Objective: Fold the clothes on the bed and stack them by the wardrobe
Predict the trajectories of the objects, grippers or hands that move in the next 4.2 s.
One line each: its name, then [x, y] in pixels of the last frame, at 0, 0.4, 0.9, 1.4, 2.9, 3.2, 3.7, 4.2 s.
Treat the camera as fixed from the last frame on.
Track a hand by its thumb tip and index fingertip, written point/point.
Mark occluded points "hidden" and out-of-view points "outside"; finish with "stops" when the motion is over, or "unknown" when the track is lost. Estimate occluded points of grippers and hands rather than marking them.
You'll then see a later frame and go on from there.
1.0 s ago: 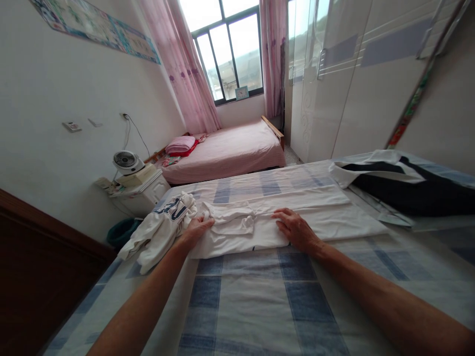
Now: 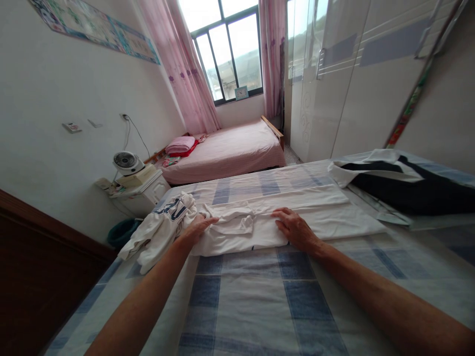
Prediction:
white T-shirt with blue bow print: [266, 223] [266, 222] [280, 217] [313, 219] [321, 212] [325, 209] [319, 198] [269, 156]
right hand: [279, 222]/[270, 217] [276, 221]/[267, 210] [308, 189]/[300, 185] [345, 188]/[329, 194] [284, 250]/[282, 216] [294, 226]/[293, 204] [333, 159]/[326, 155] [298, 129]/[297, 126]

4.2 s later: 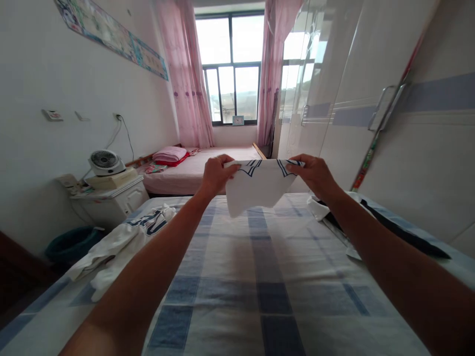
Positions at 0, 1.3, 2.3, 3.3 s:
white T-shirt with blue bow print: [260, 184] [250, 241] [250, 241] [244, 237]
left hand: [240, 167]/[236, 167] [242, 247]/[232, 230] [240, 242]/[230, 229] [237, 240]/[230, 229]
right hand: [286, 166]/[286, 163] [264, 239]/[262, 227] [268, 277]/[267, 275] [251, 245]/[256, 243]

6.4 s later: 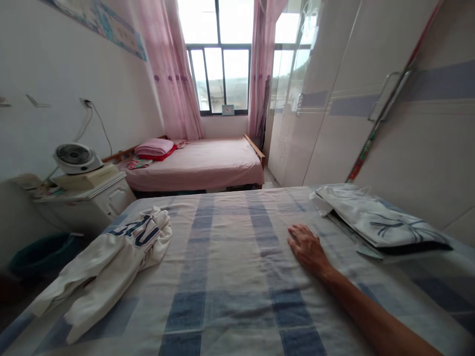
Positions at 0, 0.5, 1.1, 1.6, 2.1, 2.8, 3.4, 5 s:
white T-shirt with navy letters and striped sleeves: [115, 265] [115, 265] [115, 265] [136, 230] [255, 268] [257, 272] [283, 259] [259, 270]
right hand: [290, 238]/[287, 230] [292, 238]/[288, 231] [291, 238]/[288, 231] [291, 238]/[287, 231] [292, 239]/[287, 232] [281, 250]/[280, 252] [340, 180]/[337, 182] [332, 193]/[329, 191]

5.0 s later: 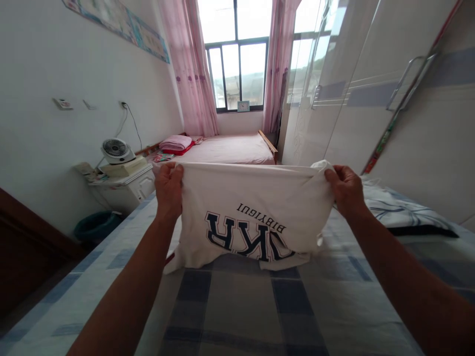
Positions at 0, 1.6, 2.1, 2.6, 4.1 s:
white T-shirt with navy letters and striped sleeves: [252, 216] [255, 168] [240, 227] [241, 236] [239, 223]
left hand: [184, 168]/[183, 170] [187, 138]/[189, 134] [168, 254]/[175, 242] [199, 204]/[199, 200] unknown
right hand: [325, 173]/[324, 173] [324, 133]/[325, 130] unknown

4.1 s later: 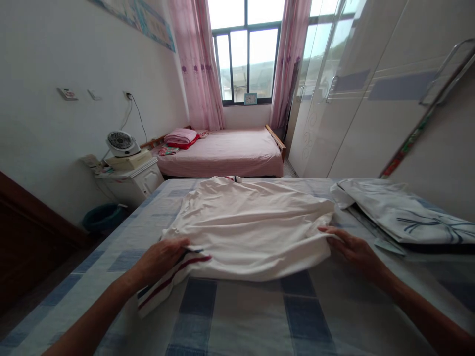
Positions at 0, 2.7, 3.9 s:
white T-shirt with navy letters and striped sleeves: [249, 229] [264, 248] [262, 255]
right hand: [328, 238]/[321, 235] [321, 219]/[319, 224] [311, 202]/[313, 213]

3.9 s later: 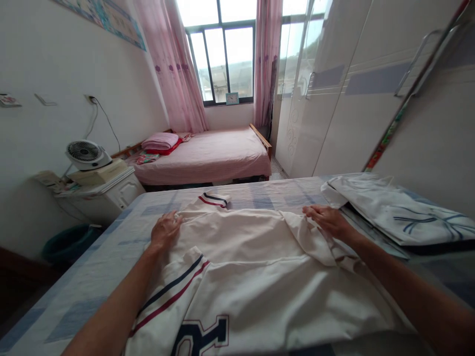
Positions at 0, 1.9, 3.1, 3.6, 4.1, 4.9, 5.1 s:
white T-shirt with navy letters and striped sleeves: [256, 277] [253, 256] [252, 255] [250, 256] [257, 262] stops
left hand: [180, 216]/[178, 212] [164, 231]/[163, 233] [211, 315]/[220, 288] [193, 328]/[193, 331] [187, 249]/[189, 247] [206, 231]/[203, 220] [204, 231]/[202, 221]

